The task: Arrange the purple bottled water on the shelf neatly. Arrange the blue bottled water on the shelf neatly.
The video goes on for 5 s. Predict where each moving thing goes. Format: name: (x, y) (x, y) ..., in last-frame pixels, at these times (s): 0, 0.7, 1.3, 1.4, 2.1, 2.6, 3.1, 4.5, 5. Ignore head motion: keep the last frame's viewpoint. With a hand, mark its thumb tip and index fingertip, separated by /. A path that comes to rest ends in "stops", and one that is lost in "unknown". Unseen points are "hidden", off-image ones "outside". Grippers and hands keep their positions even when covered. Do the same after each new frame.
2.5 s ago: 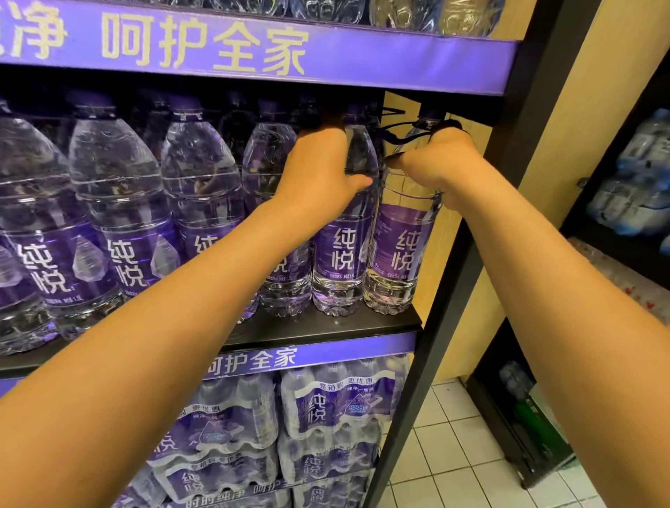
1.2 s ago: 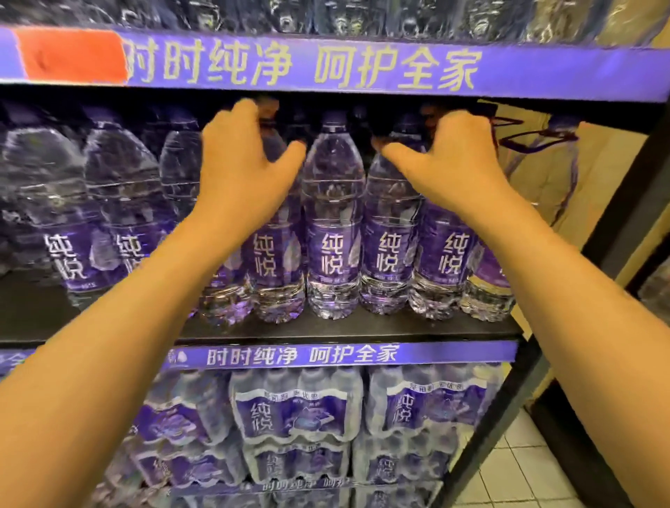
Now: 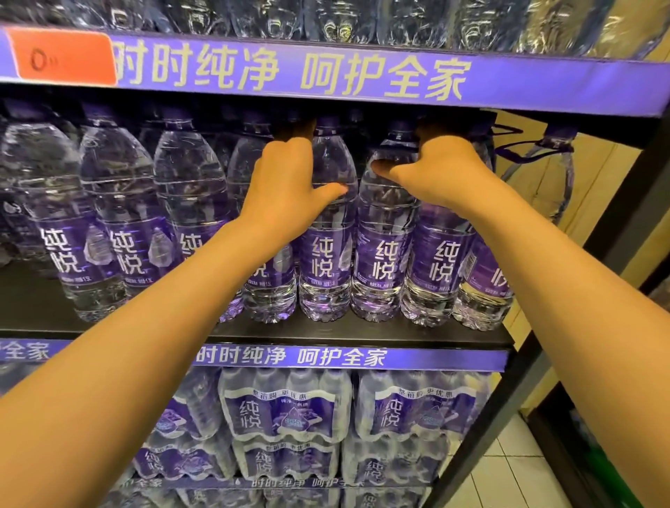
left hand: (344, 183)/(302, 178) (301, 181)/(291, 166) (327, 7)/(304, 3) outside outside outside outside unknown
right hand: (370, 163)/(419, 172) (444, 189)/(444, 162) outside outside outside outside outside unknown

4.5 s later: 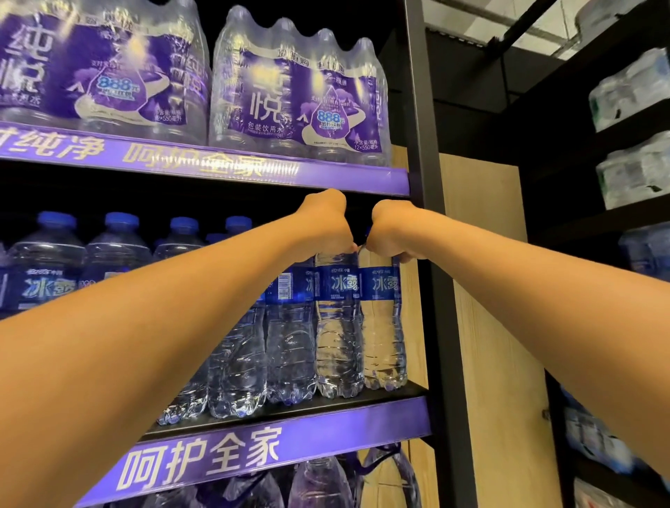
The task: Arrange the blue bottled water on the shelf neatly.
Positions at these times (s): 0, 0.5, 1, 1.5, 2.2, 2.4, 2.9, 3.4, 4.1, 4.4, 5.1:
blue-label water bottle: hidden (381, 309) (380, 309) (372, 329) stops
blue-label water bottle: (238, 340) (238, 340) (238, 340) (238, 340) (233, 319) stops

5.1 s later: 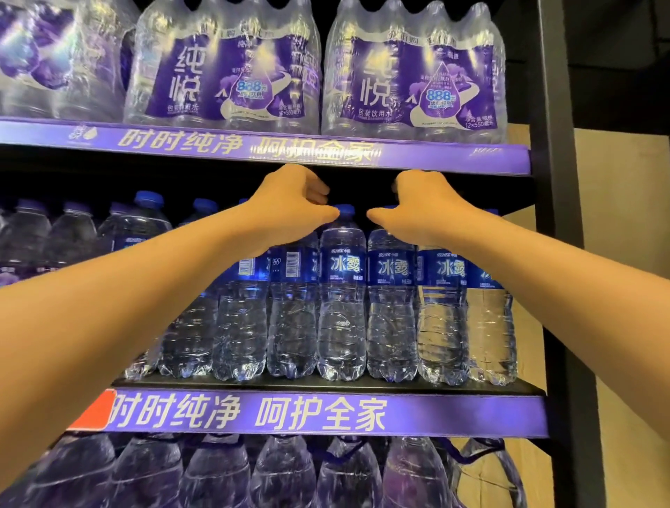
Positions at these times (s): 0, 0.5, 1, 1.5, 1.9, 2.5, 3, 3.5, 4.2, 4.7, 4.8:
blue-label water bottle: (293, 294) (293, 294) (300, 292) (307, 293) (312, 295) (314, 294) (319, 294) (321, 293) (327, 293) stops
blue-label water bottle: (242, 295) (242, 295) (250, 291) (261, 292) (261, 294) (268, 293) (272, 293) (276, 292) (281, 291) stops
left hand: (340, 209)/(329, 190) (246, 199)/(228, 201) (260, 209)/(237, 208) (260, 214)/(253, 207) (268, 217)/(239, 210) (261, 217)/(266, 206) (262, 223)/(264, 205) (256, 215)/(252, 205) (274, 230)/(260, 218) (269, 227)/(265, 220) (269, 228)/(259, 220)
right hand: (372, 210)/(402, 216) (294, 210)/(310, 197) (294, 221)/(303, 220) (271, 218)/(301, 223) (265, 226)/(302, 221) (270, 221)/(286, 212) (276, 219)/(305, 214) (277, 214)/(310, 216) stops

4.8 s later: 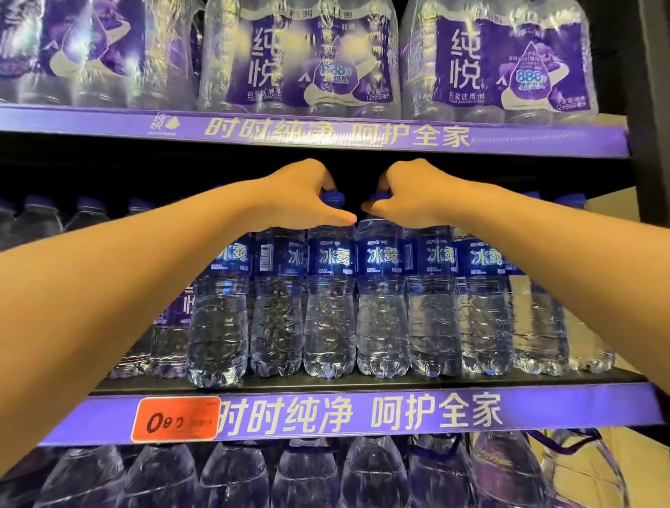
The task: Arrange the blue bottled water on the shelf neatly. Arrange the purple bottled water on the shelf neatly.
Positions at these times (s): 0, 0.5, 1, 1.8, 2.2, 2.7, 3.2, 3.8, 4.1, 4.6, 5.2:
blue-label water bottle: (331, 287) (328, 288) (320, 286) (323, 283) (323, 283) (321, 284) (310, 286) (298, 285) (289, 285) (260, 292) (260, 292)
left hand: (360, 219)/(337, 212) (342, 205)/(330, 185) (343, 215)/(333, 198) (323, 190)/(317, 169) (232, 188)/(207, 187) (243, 215)/(230, 198) (246, 216)/(236, 197) (248, 217)/(232, 196) (249, 218)/(232, 198) (206, 182)/(202, 177) (56, 199)/(57, 194)
right hand: (362, 205)/(386, 208) (364, 197)/(376, 206) (363, 209)/(381, 209) (342, 193)/(358, 192) (277, 196)/(302, 198) (253, 214)/(275, 206) (254, 212)/(280, 207) (258, 205)/(274, 202) (259, 205)/(287, 207) (248, 191)/(271, 175) (152, 214)/(182, 189)

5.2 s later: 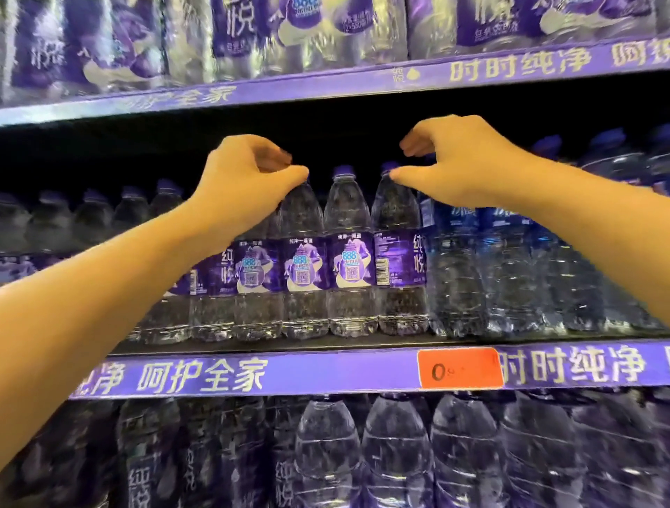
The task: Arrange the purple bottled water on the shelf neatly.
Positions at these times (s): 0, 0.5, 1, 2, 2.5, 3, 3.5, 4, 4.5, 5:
left hand: (307, 166)/(296, 163) (344, 169)/(323, 167) (367, 191)/(348, 167) (376, 188)/(350, 167) (374, 180)/(346, 164) (374, 187)/(352, 168) (358, 194)/(357, 181) (362, 193)/(349, 179) (269, 151)/(262, 154) (270, 202)/(251, 183)
right hand: (391, 173)/(401, 148) (372, 183)/(385, 171) (372, 182)/(386, 174) (371, 184)/(382, 175) (371, 183)/(378, 169) (370, 183)/(386, 173) (369, 184)/(380, 165) (371, 177)/(386, 171) (305, 167)/(330, 164) (284, 193)/(289, 188)

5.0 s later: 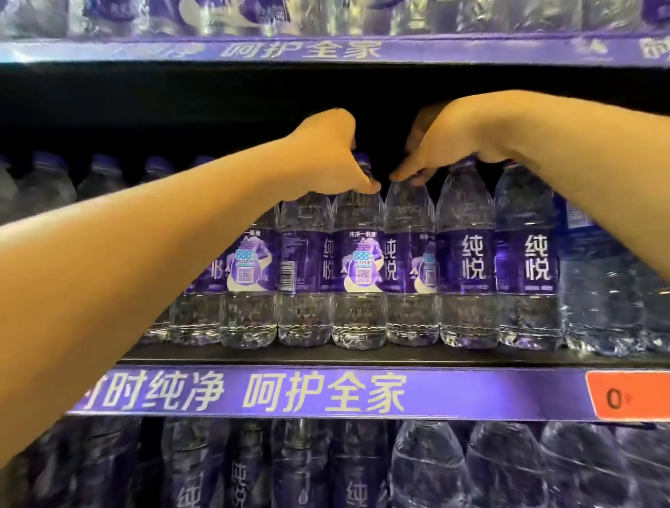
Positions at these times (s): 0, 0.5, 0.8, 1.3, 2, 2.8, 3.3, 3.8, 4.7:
left hand: (385, 188)/(353, 165) (385, 190)/(359, 161) (396, 189)/(354, 157) (394, 182)/(351, 159) (391, 190)/(351, 168) (359, 158)/(336, 142) (260, 157)/(234, 157) (278, 180)/(256, 168) (281, 183)/(257, 159)
right hand: (393, 179)/(401, 174) (382, 179)/(389, 163) (393, 184)/(398, 169) (401, 184)/(398, 169) (398, 187)/(403, 173) (368, 153)/(371, 137) unknown

